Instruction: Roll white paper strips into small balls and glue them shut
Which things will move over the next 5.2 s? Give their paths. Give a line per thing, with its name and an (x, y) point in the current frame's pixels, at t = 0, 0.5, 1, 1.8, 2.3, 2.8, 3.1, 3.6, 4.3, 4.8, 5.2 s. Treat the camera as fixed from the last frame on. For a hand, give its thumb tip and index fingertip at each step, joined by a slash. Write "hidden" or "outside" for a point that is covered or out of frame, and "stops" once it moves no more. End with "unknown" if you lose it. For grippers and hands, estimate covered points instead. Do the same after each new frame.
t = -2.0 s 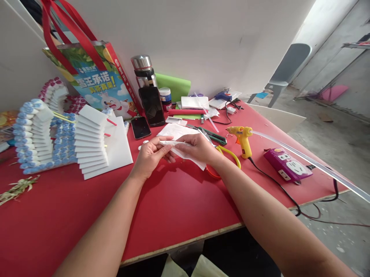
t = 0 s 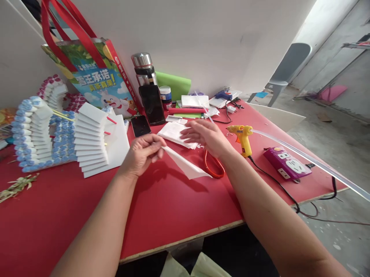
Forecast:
white tissue paper strip: (186, 165) (198, 164) (205, 169) (203, 165) (203, 169) (203, 170) (204, 169) (199, 170) (194, 167) (192, 166) (193, 165)
left hand: (162, 142)/(163, 145) (172, 146)/(172, 145) (176, 149)/(176, 149) (167, 140)/(173, 140) (176, 150)/(173, 160) (174, 147)/(175, 158) (172, 146)/(171, 157) (175, 147)/(173, 155) (173, 147)/(178, 143) (176, 144)/(181, 142) (175, 143)/(180, 146)
right hand: (191, 125)/(186, 130) (171, 153)/(173, 155) (175, 150)/(177, 156) (180, 144)/(184, 151) (180, 151)/(183, 156) (180, 149)/(184, 155) (179, 151)/(180, 156) (179, 147)/(184, 154) (178, 144)/(179, 147) (178, 144)/(180, 145) (176, 143)/(176, 145)

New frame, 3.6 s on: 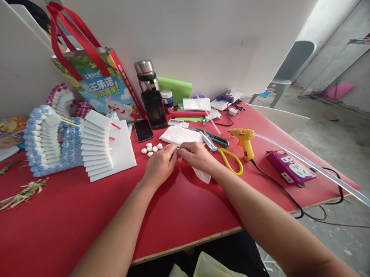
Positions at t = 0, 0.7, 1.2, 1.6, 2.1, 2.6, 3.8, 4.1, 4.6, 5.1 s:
white tissue paper strip: (201, 174) (196, 171) (194, 170) (195, 168) (196, 171) (192, 165) (194, 170) (194, 167) (192, 165) (193, 169)
left hand: (177, 151)/(175, 159) (175, 151)/(180, 147) (178, 148)/(183, 146) (177, 147)/(182, 150) (178, 149)/(183, 147) (174, 148)/(179, 146) stops
right hand: (181, 151)/(186, 158) (180, 148)/(181, 152) (180, 148)/(182, 149) (178, 147)/(178, 150) (181, 149)/(181, 153) (177, 146)/(180, 148) (178, 150)/(180, 151) (177, 149)/(181, 152) (179, 140)/(180, 148) (175, 150)/(179, 153)

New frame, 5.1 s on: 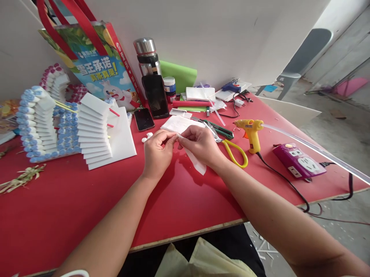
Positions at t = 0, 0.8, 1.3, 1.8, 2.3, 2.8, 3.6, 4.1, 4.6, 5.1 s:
white tissue paper strip: (195, 160) (197, 157) (199, 164) (196, 155) (194, 156) (197, 153) (198, 154) (195, 153) (192, 155) (196, 157)
left hand: (177, 136)/(180, 138) (179, 138)/(182, 134) (179, 136)/(183, 134) (180, 136)/(184, 134) (180, 134)/(181, 132) (179, 136)/(178, 133) (185, 140)/(185, 139) (181, 137)/(182, 136) stops
right hand: (177, 139)/(182, 142) (178, 138)/(183, 141) (179, 138)/(185, 142) (181, 135)/(185, 138) (181, 136)/(186, 139) (183, 142)/(182, 139) (180, 140)/(178, 142) (181, 133)/(177, 136) (179, 136)/(178, 144) (180, 137)/(182, 142)

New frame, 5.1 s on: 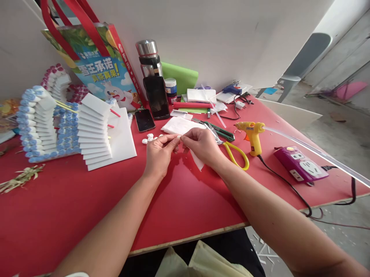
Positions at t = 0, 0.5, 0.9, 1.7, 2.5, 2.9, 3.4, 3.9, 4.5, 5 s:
white tissue paper strip: (197, 159) (194, 161) (196, 160) (180, 139) (195, 150) (194, 156) (195, 153) (193, 150) (191, 146) (191, 146)
right hand: (181, 138)/(183, 143) (183, 139)/(184, 144) (182, 137)/(184, 143) (181, 139)/(183, 143) (179, 138)/(183, 141) (184, 139)/(185, 145) (183, 138)/(184, 143) (181, 137)/(184, 143) (186, 127)/(182, 140) (182, 134)/(181, 142)

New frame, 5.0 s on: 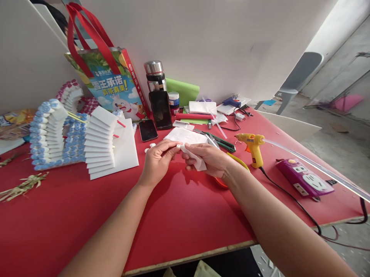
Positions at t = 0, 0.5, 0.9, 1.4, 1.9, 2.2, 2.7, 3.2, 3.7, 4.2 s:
white tissue paper strip: (193, 157) (186, 156) (186, 157) (187, 159) (190, 159) (193, 159) (187, 155) (183, 156) (188, 160) (188, 156)
left hand: (179, 148)/(184, 145) (179, 146)/(182, 144) (181, 147)/(183, 145) (183, 152)/(182, 145) (180, 149)/(182, 144) (181, 150)/(183, 145) (182, 149)/(182, 144) (185, 155)/(181, 150) (185, 156)/(184, 148) (185, 152)/(185, 147)
right hand: (184, 145)/(183, 153) (182, 149)/(182, 159) (184, 149)/(187, 156) (184, 152)/(184, 158) (190, 140)/(180, 149) (185, 146)/(180, 150) (182, 150)/(187, 153) (185, 154)/(185, 158) (184, 153)/(183, 160) (183, 149)/(186, 152)

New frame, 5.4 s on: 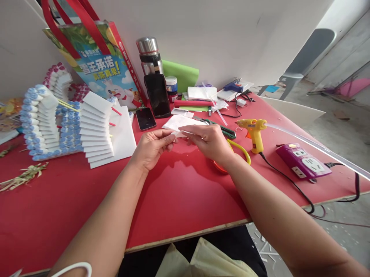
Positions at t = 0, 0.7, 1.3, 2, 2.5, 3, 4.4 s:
white tissue paper strip: (180, 135) (190, 142) (185, 141) (182, 143) (185, 143) (189, 143) (177, 140)
left hand: (178, 137)/(178, 136) (182, 139)/(183, 138) (183, 138)/(182, 136) (185, 143)/(181, 137) (186, 141)/(183, 136) (185, 140)/(183, 135) (186, 144)/(178, 140)
right hand: (190, 136)/(178, 132) (188, 126)/(179, 134) (181, 138)/(185, 142) (182, 140)/(184, 145) (181, 138)/(185, 142) (185, 132)/(183, 139) (182, 141)/(182, 145)

